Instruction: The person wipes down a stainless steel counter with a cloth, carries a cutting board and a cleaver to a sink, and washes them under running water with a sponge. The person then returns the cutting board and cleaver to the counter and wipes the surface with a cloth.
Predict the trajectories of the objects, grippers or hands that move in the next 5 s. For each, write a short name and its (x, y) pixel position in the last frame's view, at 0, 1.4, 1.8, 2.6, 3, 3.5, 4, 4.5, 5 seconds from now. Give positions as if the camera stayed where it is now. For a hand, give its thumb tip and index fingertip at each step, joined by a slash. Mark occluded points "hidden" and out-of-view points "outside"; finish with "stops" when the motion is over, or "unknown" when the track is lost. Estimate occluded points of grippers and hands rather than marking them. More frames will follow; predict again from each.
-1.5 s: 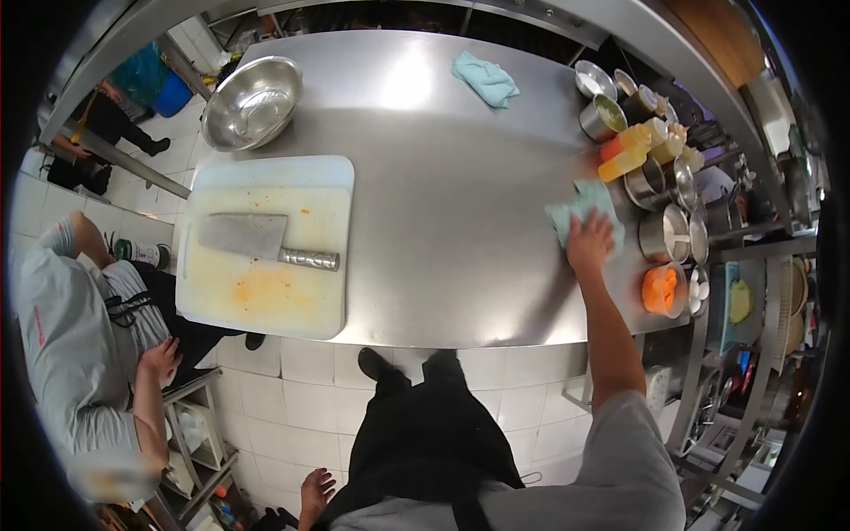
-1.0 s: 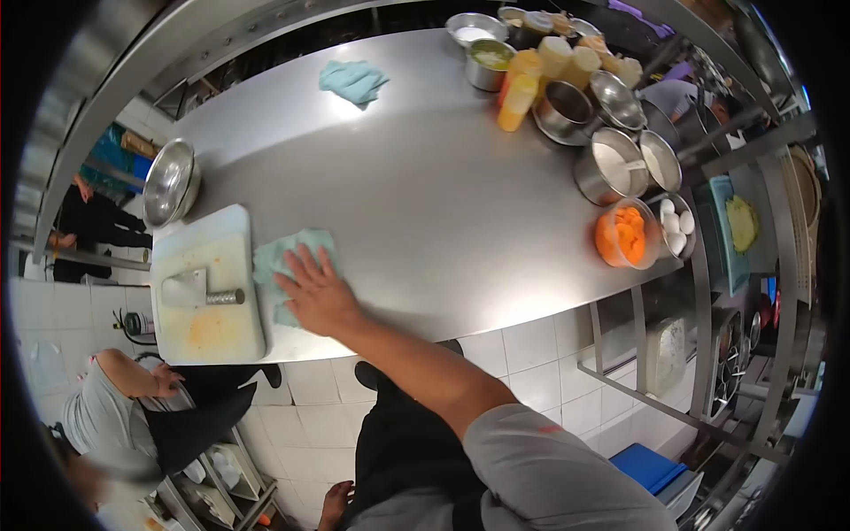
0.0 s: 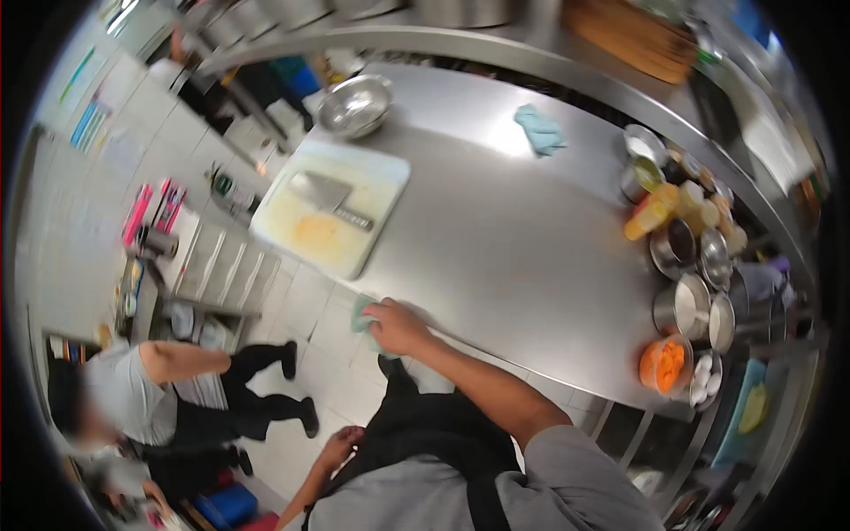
light blue cloth: (368, 319) (478, 273) stops
stained white cutting board: (325, 215) (314, 210) (310, 213) (199, 227) (180, 215) (197, 144) (218, 93) (252, 44) (301, 3)
steel cleaver: (328, 196) (303, 195) (320, 206) (197, 182) (206, 180) (250, 158) (276, 85) (304, 62) (339, 43)
left hand: (360, 430)/(366, 431) (262, 203)/(262, 204) (260, 219)/(263, 223) (170, 265)/(180, 253) (157, 250)/(163, 240) (174, 171)/(184, 163) (195, 114)/(205, 109) (231, 62)/(239, 57) (280, 15)/(288, 13)
right hand: (378, 326)/(369, 318) (326, 226)/(332, 215) (326, 241)/(331, 245) (205, 204)/(209, 205) (217, 184)/(216, 187) (257, 165)/(253, 168) (280, 93)/(278, 96) (312, 68)/(307, 68) (344, 50)/(339, 48)

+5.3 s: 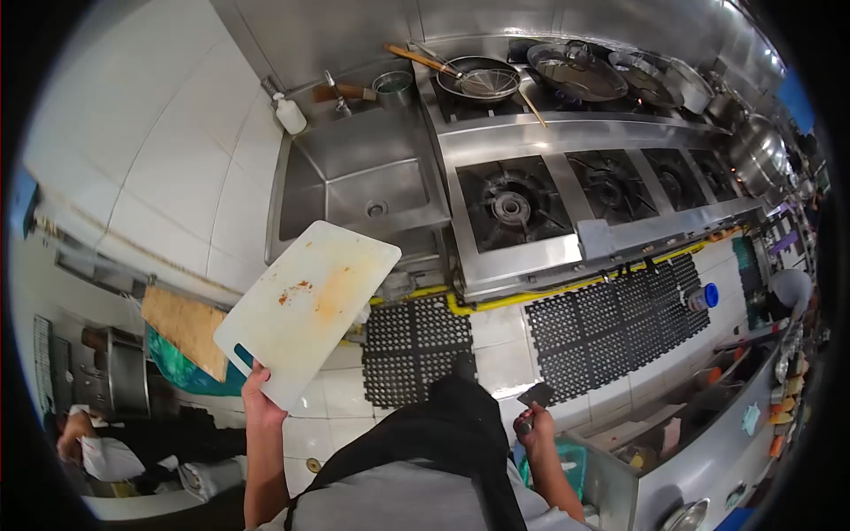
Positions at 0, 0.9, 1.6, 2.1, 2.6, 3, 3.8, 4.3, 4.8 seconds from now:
stained white cutting board: (308, 309) (337, 181) (332, 170) (335, 158) (347, 149) (351, 147) (360, 144) (356, 147) (322, 162)
steel cleaver: (534, 402) (391, 135) (379, 169) (347, 133) stops
green scouring sponge: (393, 85) (393, 85) (393, 85) (393, 85) (393, 85) (391, 86) (369, 69) (371, 145) (365, 178)
left hand: (268, 373)/(269, 340) (320, 184)/(321, 185) (320, 176)/(321, 172) (326, 164)/(329, 161) (338, 155)/(339, 151) (341, 152)/(342, 146) (352, 134)/(357, 137) (351, 139)/(354, 145) (310, 167)/(316, 166)
right hand: (535, 403)/(533, 410) (393, 170)/(402, 180) (397, 209)/(403, 195) (368, 144)/(372, 155) (342, 103)/(345, 105) (395, 87)/(400, 81) (370, 72)/(375, 69) (364, 155)/(368, 153) (360, 182)/(368, 176)

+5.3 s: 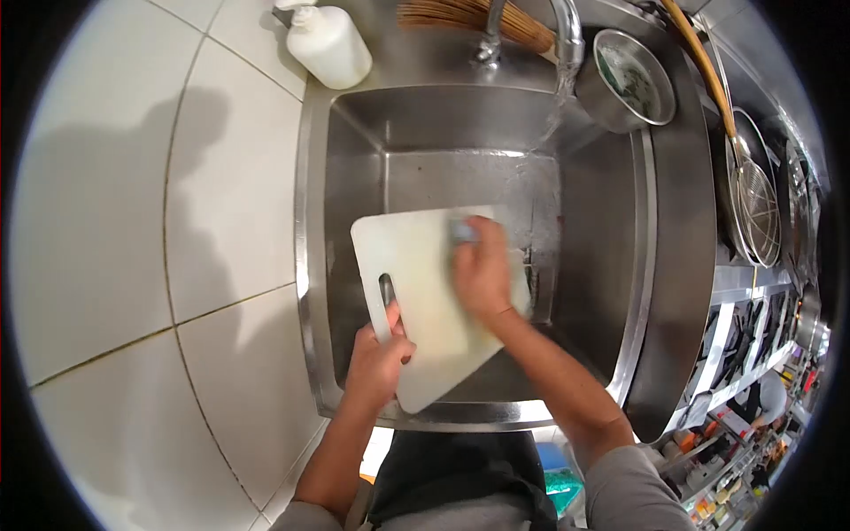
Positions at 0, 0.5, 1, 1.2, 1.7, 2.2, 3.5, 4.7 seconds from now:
stained white cutting board: (436, 299) (427, 258) (418, 219) (417, 210) (460, 225) (480, 217) stops
steel cleaver: (538, 232) (538, 232) (545, 240) (544, 237) (501, 230) (474, 224) (467, 245) (457, 245)
green scouring sponge: (464, 232) (439, 290) (539, 279) (533, 279) (505, 285) (510, 285) (441, 268) (456, 233)
left hand: (408, 348)/(415, 295) (403, 317)/(403, 265) (389, 250)/(393, 212) (387, 225)/(391, 192) (417, 257)/(406, 249) (480, 251)/(480, 251) (455, 291)/(446, 295) (436, 267)/(449, 274)
right hand: (466, 245)/(471, 222) (440, 300)/(445, 280) (536, 279)/(554, 278) (524, 285)/(542, 280) (497, 293)/(515, 279) (510, 256)/(506, 257) (451, 273)/(449, 264) (474, 237)/(467, 225)

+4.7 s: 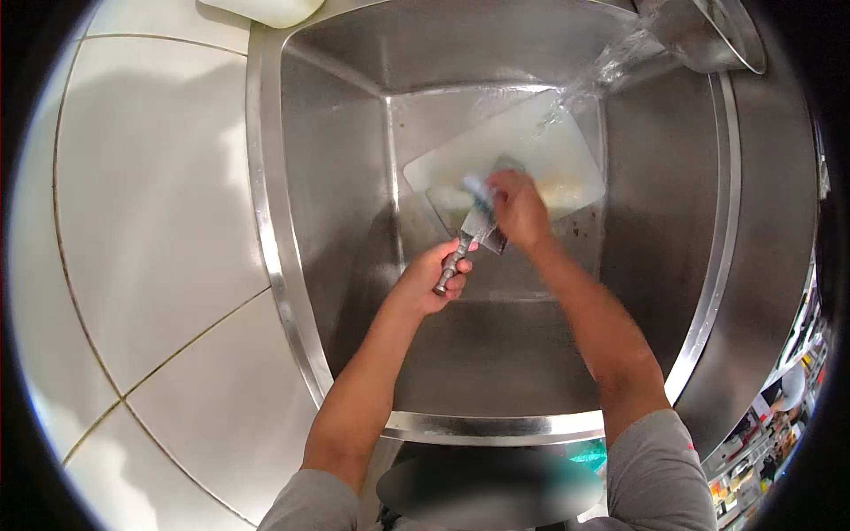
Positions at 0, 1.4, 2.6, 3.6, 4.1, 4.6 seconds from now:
steel cleaver: (481, 219) (530, 212) (561, 170) (558, 96) (542, 119) (523, 147)
green scouring sponge: (479, 192) (545, 243) (670, 200) (727, 28) stops
left hand: (455, 241)/(473, 248) (537, 244)/(523, 224) (545, 146)/(555, 146) (549, 71)/(567, 74) (557, 68)/(577, 76) (519, 133)/(535, 135)
right hand: (503, 197)/(494, 183) (553, 240)/(528, 238) (694, 270)/(744, 207) (598, 23)/(602, 19) (554, 76)/(550, 73) (510, 120)/(513, 123)

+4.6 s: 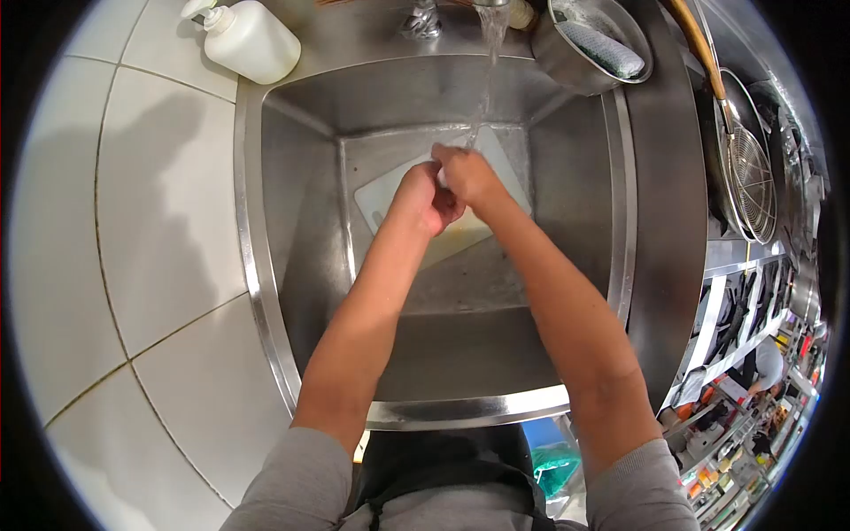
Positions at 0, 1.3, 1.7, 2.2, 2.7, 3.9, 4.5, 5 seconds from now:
stained white cutting board: (442, 203) (442, 203) (442, 203) (442, 203) (438, 205) (477, 186) (488, 195) (518, 194)
steel cleaver: (444, 177) (438, 165) (448, 137) (490, 138) (482, 165) (562, 347) (569, 388) (581, 395)
left hand: (440, 166)/(453, 166) (467, 178)/(466, 171) (482, 164)/(478, 161) (499, 173)/(488, 175) (392, 216)/(377, 215) (420, 160)/(422, 149) (464, 133)/(458, 130) (524, 141)/(504, 126)
right hand: (430, 156)/(436, 158) (464, 79)/(458, 75) (491, 129)/(477, 116) (469, 218)/(496, 204) (478, 161)/(470, 161) (558, 394)/(549, 396) (553, 432)/(542, 426) (560, 434)/(554, 432)

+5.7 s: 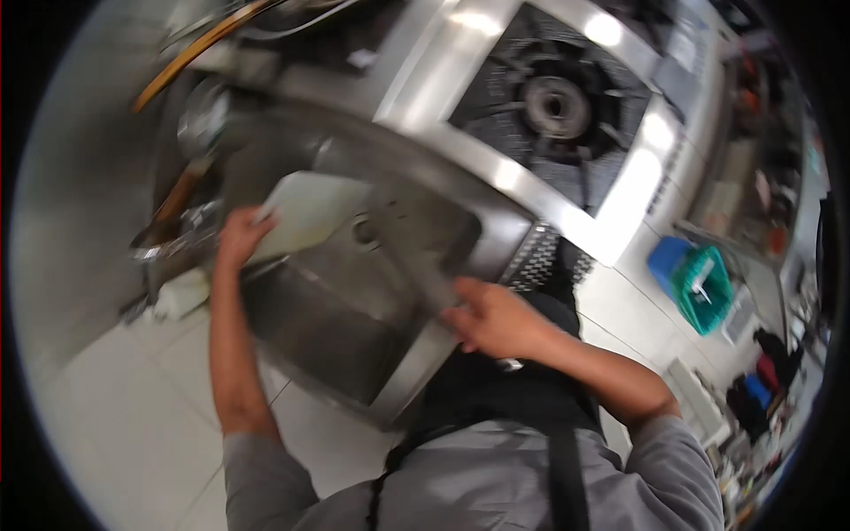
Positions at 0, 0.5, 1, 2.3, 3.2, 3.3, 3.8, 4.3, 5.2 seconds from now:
stained white cutting board: (305, 212) (292, 204) (290, 243) (281, 271) (322, 369) (328, 369) (320, 441) (406, 408) (397, 381)
steel cleaver: (418, 265) (411, 279) (406, 264) (376, 266) (255, 281) (289, 296) (438, 330) (451, 382) (432, 373)
left hand: (268, 221)/(265, 214) (273, 209)/(273, 210) (252, 288)/(263, 296) (289, 304)/(289, 297) (336, 390)/(338, 381) (347, 391)/(346, 382) (373, 463)/(346, 450) (480, 408)/(454, 395) (460, 387)/(468, 371)
right hand: (450, 315)/(458, 308) (442, 320)/(450, 320) (440, 304)/(452, 304) (419, 312)/(432, 313) (267, 283)/(278, 281) (311, 305)/(319, 300) (504, 363)/(463, 298) (500, 403)/(469, 360) (484, 379)/(448, 358)

